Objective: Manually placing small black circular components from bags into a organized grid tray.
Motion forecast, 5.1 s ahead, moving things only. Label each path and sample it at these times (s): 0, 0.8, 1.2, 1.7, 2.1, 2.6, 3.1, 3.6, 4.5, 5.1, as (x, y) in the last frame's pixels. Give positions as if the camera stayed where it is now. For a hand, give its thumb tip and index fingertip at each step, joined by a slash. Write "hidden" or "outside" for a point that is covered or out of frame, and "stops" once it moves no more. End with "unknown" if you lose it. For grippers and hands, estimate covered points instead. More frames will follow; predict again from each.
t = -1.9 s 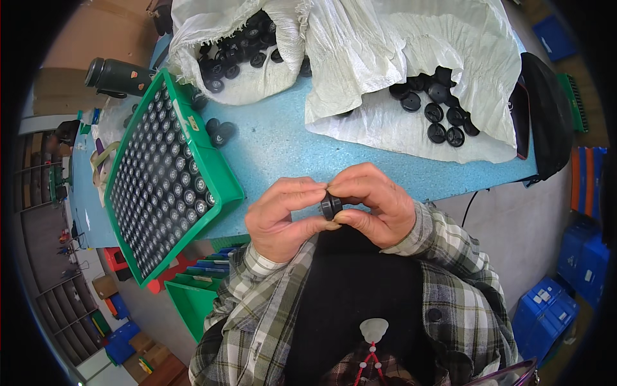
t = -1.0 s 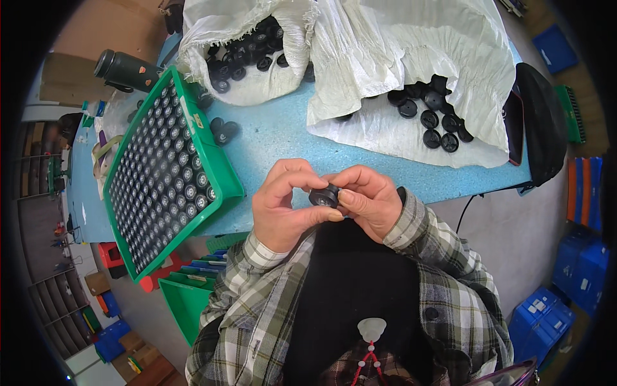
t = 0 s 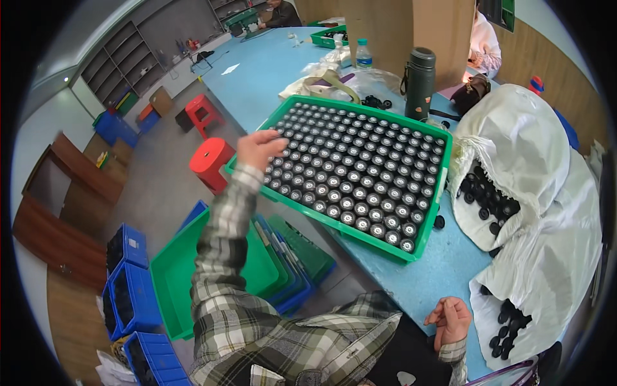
black round knob body: hidden hidden hidden hidden hidden hidden (460, 275) (444, 294) (454, 300) (456, 313)
black round plastic cap: (505, 315) (505, 315) (505, 315) (505, 315) (505, 315) (505, 315) (501, 314) (498, 314) (472, 317) (470, 324)
left hand: (285, 144)/(280, 135) (258, 137)/(255, 138) (254, 137)/(256, 135) (260, 130)/(257, 127) (457, 204)/(459, 202) (480, 216)/(487, 208) (456, 283)/(467, 272) (439, 299)/(454, 290) (453, 291)/(458, 289) (451, 320)/(462, 298)
right hand: (451, 300)/(444, 302) (435, 295)/(429, 298) (433, 294)/(428, 297) (440, 305)/(433, 307) (457, 322)/(453, 320) (478, 336)/(478, 335) (491, 312)/(500, 313) (493, 314)/(504, 311) (472, 315)/(469, 307) (471, 320)/(466, 314)

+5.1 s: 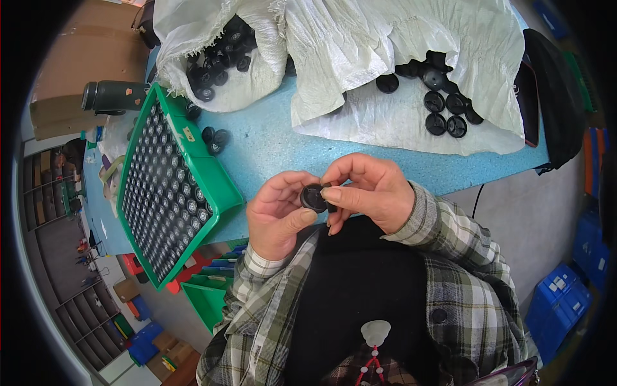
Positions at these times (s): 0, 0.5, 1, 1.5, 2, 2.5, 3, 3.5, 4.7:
black round knob body: (313, 198) (307, 197) (313, 200) (318, 202) (328, 204) (279, 220) hidden hidden hidden
black round plastic cap: (331, 200) (332, 199) (329, 201) (328, 202) (334, 204) (278, 215) hidden hidden hidden
left hand: (312, 216)/(301, 174) (317, 219)/(296, 176) (322, 222)/(306, 183) (327, 220)/(313, 186) (332, 220)/(320, 187) (291, 223)/(262, 209) (136, 261)/(135, 261) (152, 260)/(149, 261) (229, 147)/(222, 135)
right hand: (331, 191)/(325, 184) (337, 184)/(329, 182) (336, 186)/(328, 186) (335, 189)/(327, 187) (334, 189)/(330, 189) (314, 186)/(312, 195) (297, 184)/(303, 187) (291, 195)/(297, 197) (388, 158)/(392, 153)

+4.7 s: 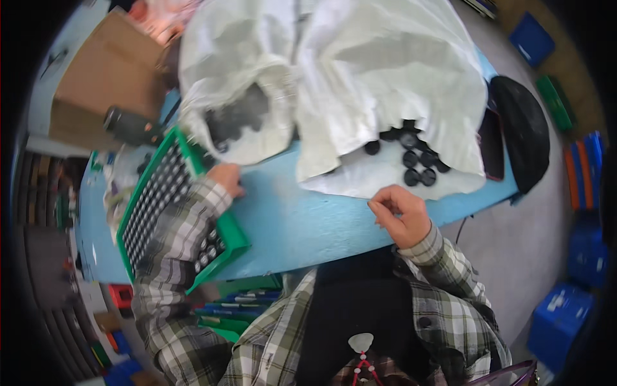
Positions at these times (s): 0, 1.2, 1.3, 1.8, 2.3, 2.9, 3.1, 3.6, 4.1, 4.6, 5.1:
black round knob body: hidden (318, 226) (317, 227) (311, 227) (314, 230) (319, 238) (320, 239) (324, 238) (323, 237) (330, 243) (263, 244)
black round plastic cap: hidden (369, 178) (372, 182) (333, 214) (333, 230) (333, 239) (330, 240) (330, 236) (329, 234) (335, 239) (262, 240)
left hand: (239, 194)/(233, 182) (319, 234)/(321, 216) (317, 235)/(318, 216) (307, 234)/(311, 211) (310, 240)/(310, 216) (324, 256)/(313, 223) (326, 258)/(315, 225) (329, 254)/(319, 228) (326, 249)/(317, 228) (340, 256)/(326, 225) (272, 249)/(253, 238)
right hand: (374, 207)/(378, 203) (367, 185)/(371, 174) (370, 190)/(373, 176) (336, 216)/(330, 207) (336, 220)/(327, 216) (335, 227)/(330, 228) (333, 229)/(328, 229) (332, 238)/(329, 224) (335, 235)/(328, 223) (341, 234)/(332, 227) (321, 221)/(318, 222)

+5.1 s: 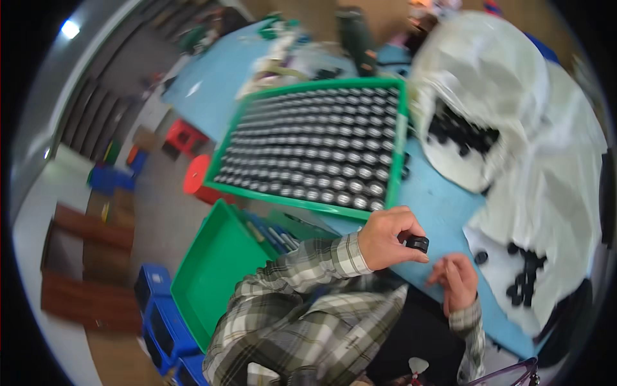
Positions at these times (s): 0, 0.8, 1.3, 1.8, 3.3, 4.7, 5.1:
left hand: (417, 253)/(415, 232) (210, 167)/(206, 162) (212, 168)/(210, 164) (212, 166)/(215, 160) (206, 165)/(210, 161) (210, 166)/(215, 158) (211, 170)/(216, 162)
right hand: (450, 263)/(445, 261) (416, 258)/(415, 260) (418, 259)/(415, 260) (417, 260)/(415, 261) stops

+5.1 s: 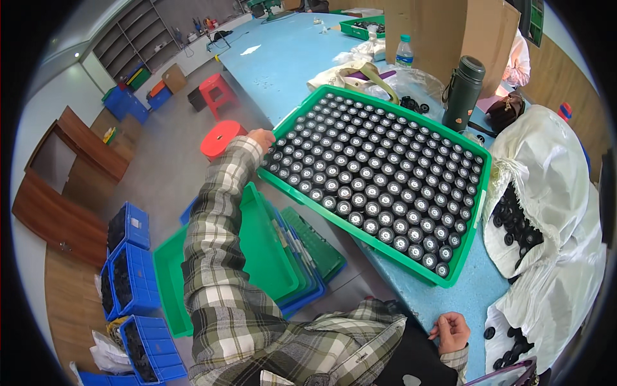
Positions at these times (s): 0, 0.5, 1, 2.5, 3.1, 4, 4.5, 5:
left hand: (265, 147)/(272, 141) (266, 138)/(275, 133) (272, 140)/(279, 133) (287, 124)/(291, 117) (292, 103)/(297, 94) (498, 230)/(501, 223) (487, 258)/(492, 247) (486, 269)/(495, 260)
right hand: (443, 319)/(442, 318) (442, 319)/(441, 319) (443, 319)/(441, 319) (442, 320)/(441, 318) (437, 317)/(436, 315) (484, 340)/(494, 338) stops

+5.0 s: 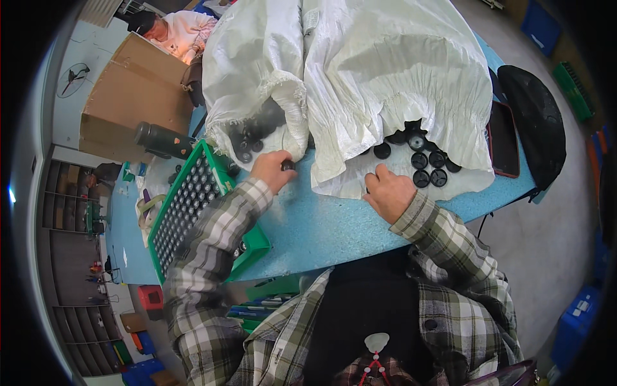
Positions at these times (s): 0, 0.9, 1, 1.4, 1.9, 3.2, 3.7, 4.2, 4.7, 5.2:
black round plastic cap: (369, 189) (342, 232) (338, 232) (331, 231) (329, 230) hidden (327, 233) (329, 236) (328, 237) (324, 233)
black round knob body: (287, 165) (325, 230) (325, 230) (326, 233) stops
left hand: (292, 174)/(290, 159) (324, 246)/(320, 218) (328, 247)/(320, 217) (332, 251)/(322, 217) (330, 251)/(321, 219) (327, 255)/(317, 226) unknown
right hand: (369, 195)/(373, 182) (344, 223)/(340, 219) (340, 224)/(337, 221) (335, 224)/(335, 223) (333, 225)/(334, 223) unknown

